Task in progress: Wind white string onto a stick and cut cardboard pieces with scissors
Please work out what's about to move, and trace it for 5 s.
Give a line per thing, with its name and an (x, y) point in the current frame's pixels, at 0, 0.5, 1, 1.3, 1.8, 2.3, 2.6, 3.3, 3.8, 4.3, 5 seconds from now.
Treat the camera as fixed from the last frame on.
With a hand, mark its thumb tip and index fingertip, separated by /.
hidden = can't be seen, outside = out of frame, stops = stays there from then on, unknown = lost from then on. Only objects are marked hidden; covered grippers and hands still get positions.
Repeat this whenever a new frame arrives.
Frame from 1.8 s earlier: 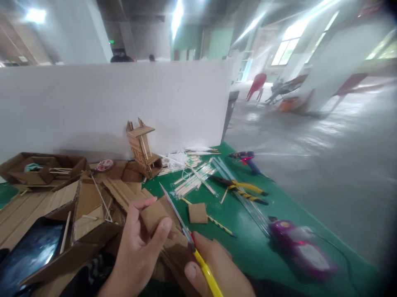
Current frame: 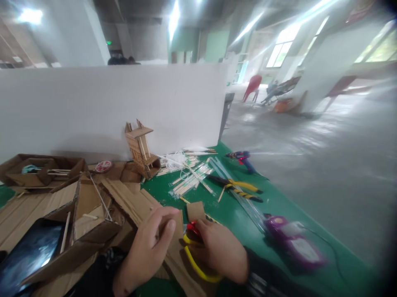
scissors with red and yellow handles: (195, 243) (192, 241) (192, 241) (192, 241) (192, 241) (192, 241) (192, 241) (191, 239) (192, 226) (194, 225) (186, 235)
small cardboard square: (175, 224) hidden hidden hidden hidden hidden (161, 211) (164, 211) (161, 212) (151, 205) (152, 203)
left hand: (172, 222)/(177, 213) (178, 232)/(186, 227) (176, 232)/(184, 227) (176, 232)/(183, 227) (177, 229)/(183, 223) unknown
right hand: (193, 244)/(197, 239) (212, 177)/(208, 177) (208, 175)/(207, 178) (207, 177)/(206, 177) (55, 154)/(59, 154) (57, 161)/(71, 166) (164, 200)/(162, 193) (191, 237)/(192, 230) (196, 229)/(193, 217) (190, 258)/(179, 227) (181, 255)/(180, 243)

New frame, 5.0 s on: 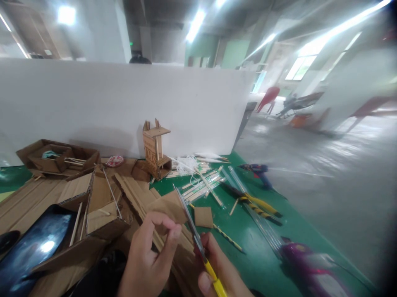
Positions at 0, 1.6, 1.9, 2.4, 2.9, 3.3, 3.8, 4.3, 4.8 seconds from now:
scissors with red and yellow handles: (201, 249) (204, 253) (205, 253) (207, 252) (206, 249) (207, 250) (205, 248) (196, 251) (199, 270)
small cardboard square: (169, 209) (172, 213) (172, 213) (172, 213) (171, 214) (175, 220) (172, 219) (158, 205) (176, 216)
left hand: (172, 226)/(169, 228) (177, 230)/(175, 233) (176, 229)/(174, 232) (176, 228)/(173, 231) (176, 230)/(172, 233) (179, 236)/(176, 240) (176, 234)/(171, 236) (164, 220)/(166, 216) (177, 230)/(180, 230)
right hand: (199, 273)/(193, 256) (199, 269)/(196, 251) (197, 263)/(197, 254) (194, 264)/(197, 250) (196, 260)/(197, 239) (197, 258)/(201, 245) (197, 256)/(200, 244) (190, 259)/(203, 254) (197, 204)/(194, 205)

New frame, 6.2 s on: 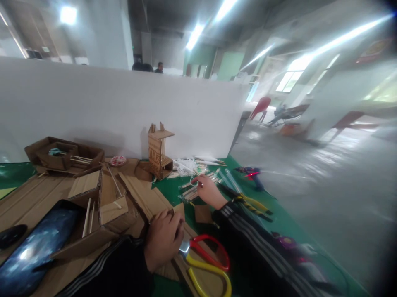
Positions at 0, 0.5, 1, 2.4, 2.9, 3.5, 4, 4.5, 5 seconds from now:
small cardboard square: (179, 212) (179, 212) (179, 211) (179, 211) (177, 210) (175, 208) (183, 213) (190, 211) (192, 210)
right hand: (202, 186)/(193, 183) (196, 192)/(189, 191) (198, 187)/(191, 183) (186, 177)/(188, 175) (88, 143)/(85, 144) (82, 153)/(81, 157) (187, 212)/(185, 207) (199, 209)/(195, 215) (201, 207)/(194, 210)

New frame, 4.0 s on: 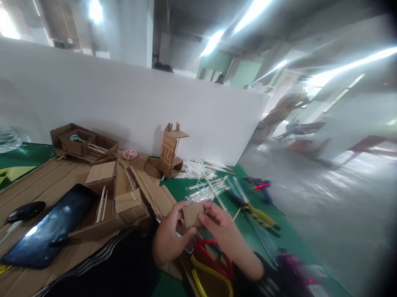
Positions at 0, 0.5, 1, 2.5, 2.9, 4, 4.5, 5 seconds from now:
scissors with red and yellow handles: (206, 264) (206, 264) (206, 264) (198, 256) (197, 251) (212, 241) (211, 245) (211, 249)
small cardboard square: (193, 214) (200, 213) (201, 213) (189, 209) (189, 216) (186, 197) (186, 198) (184, 199)
small cardboard square: hidden hidden hidden hidden (192, 209) (189, 201) stops
left hand: (193, 229)/(189, 203) (191, 221)/(192, 201) (190, 221)/(187, 200) (190, 210)/(187, 206) (191, 217)/(187, 224) (193, 197)/(181, 189) (194, 198)/(183, 191) (193, 200)/(182, 195)
right hand: (198, 213)/(195, 209) (210, 213)/(204, 217) (211, 211)/(203, 212) (208, 275)/(209, 257) (208, 258)/(203, 247) (211, 247)/(202, 243) unknown

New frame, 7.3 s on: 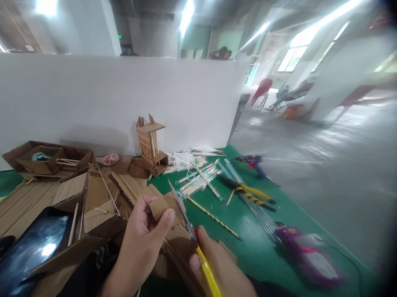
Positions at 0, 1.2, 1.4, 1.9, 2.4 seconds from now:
right hand: (189, 254)/(190, 249) (191, 249)/(192, 248) (189, 248)/(192, 249) (190, 245)/(194, 248) (188, 245)/(193, 248)

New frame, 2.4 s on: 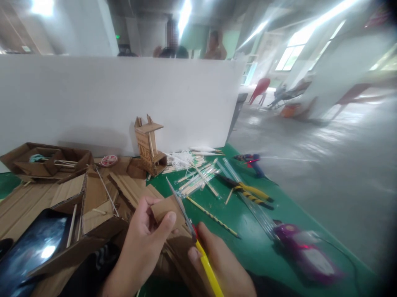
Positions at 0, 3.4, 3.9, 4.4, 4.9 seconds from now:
left hand: (174, 211)/(163, 207) (173, 220)/(178, 210) (166, 219)/(177, 210) (167, 217)/(176, 208) (165, 220)/(177, 208)
right hand: (186, 244)/(192, 247) (51, 152)/(60, 158) (192, 229)/(190, 236) (190, 161)/(190, 160) (177, 158)/(179, 153)

